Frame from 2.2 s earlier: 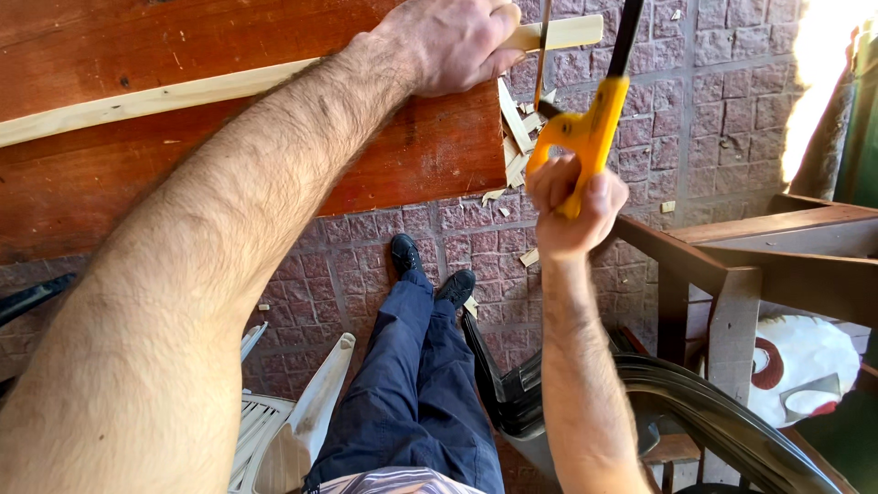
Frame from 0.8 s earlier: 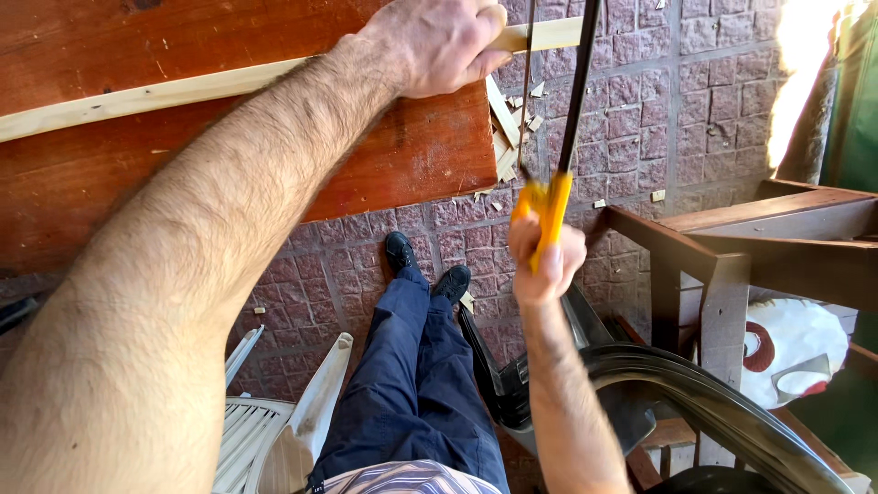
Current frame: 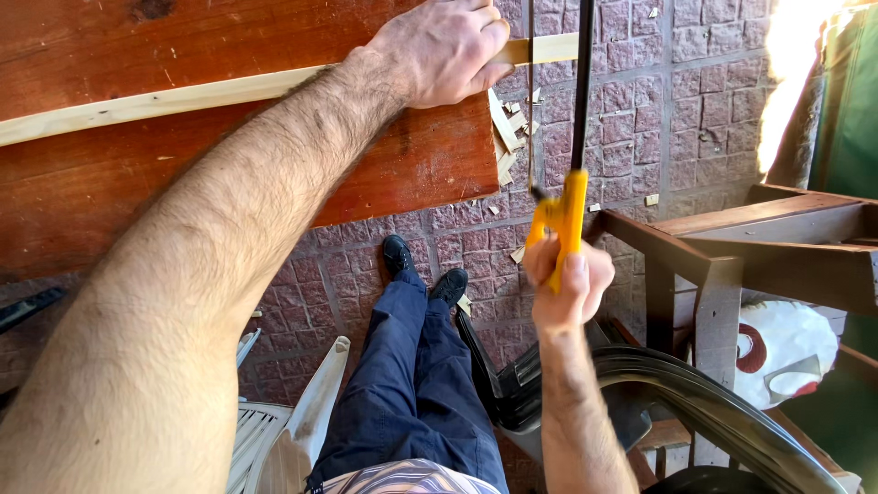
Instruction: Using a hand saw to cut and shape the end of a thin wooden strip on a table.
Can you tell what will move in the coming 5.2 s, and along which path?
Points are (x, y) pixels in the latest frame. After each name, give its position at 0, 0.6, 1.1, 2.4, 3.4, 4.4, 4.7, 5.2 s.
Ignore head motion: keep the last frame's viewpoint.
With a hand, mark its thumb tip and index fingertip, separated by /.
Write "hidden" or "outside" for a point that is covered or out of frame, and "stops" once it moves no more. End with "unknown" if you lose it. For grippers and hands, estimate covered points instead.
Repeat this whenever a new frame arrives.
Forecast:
yellow-handled hacksaw: (573, 189) (579, 180) (773, 141) (598, 187) (567, 186) (574, 137) (577, 129) (573, 203)
long thin wooden strip: (236, 91) (231, 93) (242, 88) (241, 119) (244, 120) (251, 120) stops
left hand: (507, 71)/(489, 48) (507, 70)/(489, 45) (505, 63)/(476, 55) (513, 81)/(485, 73) (514, 87)/(490, 65) (518, 91)/(492, 71) stops
right hand: (574, 253)/(541, 278) (582, 245)/(546, 276) (755, 241)/(692, 279) (607, 274)/(572, 302) (571, 273)/(541, 298) (579, 221)/(551, 259) (582, 216)/(557, 256) (576, 284)/(552, 318)

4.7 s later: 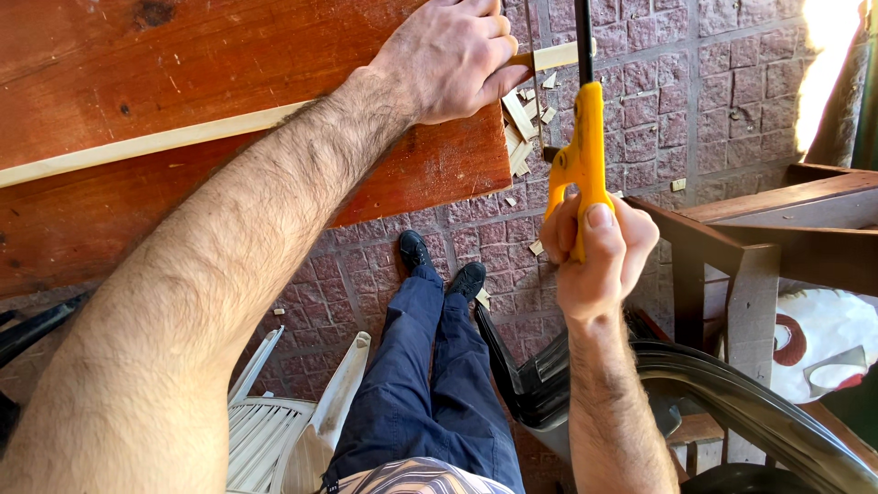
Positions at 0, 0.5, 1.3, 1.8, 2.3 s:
yellow-handled hacksaw: (589, 117) (586, 196) (583, 104) (592, 210) (585, 178)
right hand: (595, 211)/(571, 253) (590, 283)/(567, 318) (595, 174)/(564, 223) (595, 296)/(574, 331) (592, 261)/(566, 300)

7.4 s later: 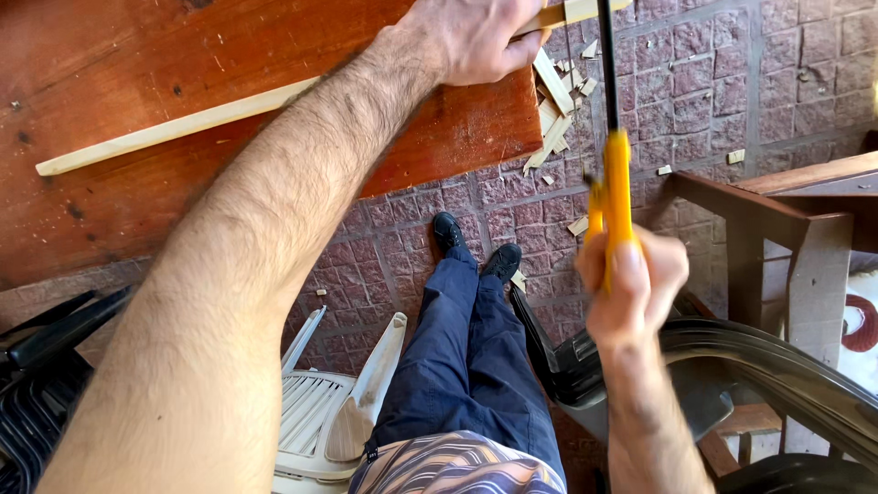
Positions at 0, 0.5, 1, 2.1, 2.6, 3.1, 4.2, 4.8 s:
yellow-handled hacksaw: (616, 156) (611, 98) (607, 74) (608, 87) (616, 77) (613, 70) (611, 114) (606, 168)
right hand: (623, 231)/(591, 276) (619, 177)/(583, 228) (619, 153)/(584, 208) (615, 170)/(583, 226) (631, 149)/(592, 205) (618, 145)/(579, 206) (618, 203)/(579, 247) (610, 241)/(577, 281)

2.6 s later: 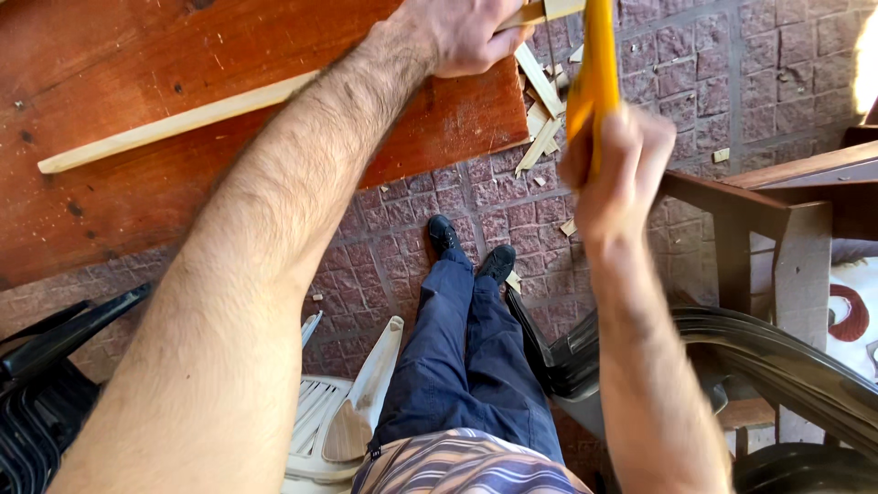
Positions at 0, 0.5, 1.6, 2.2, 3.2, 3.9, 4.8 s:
yellow-handled hacksaw: (598, 62) (595, 56) (595, 98) (592, 151) (597, 124) (597, 168) (787, 258)
right hand: (614, 128)/(580, 186) (602, 124)/(568, 188) (604, 180)/(570, 229) (598, 218)/(569, 262) (599, 188)/(570, 238) (604, 221)/(580, 271) (752, 357)/(702, 361)

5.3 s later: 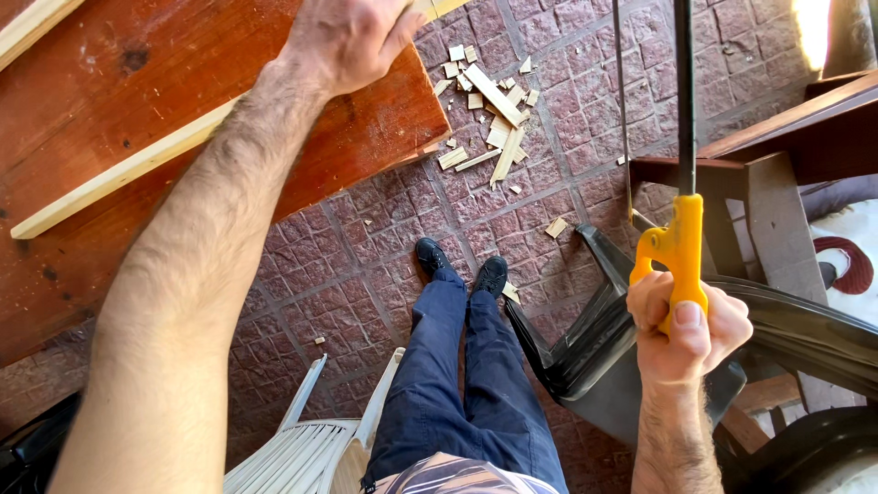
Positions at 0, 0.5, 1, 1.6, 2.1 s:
yellow-handled hacksaw: (686, 213) (645, 194) (615, 182) (556, 172) (519, 147)
long thin wooden strip: (231, 124) (241, 121) (252, 117) (251, 141) (265, 137)
right hand: (683, 303)/(655, 323) (654, 281)/(631, 310) (627, 265)/(605, 296) (576, 254)/(561, 284) (537, 219)/(526, 254)

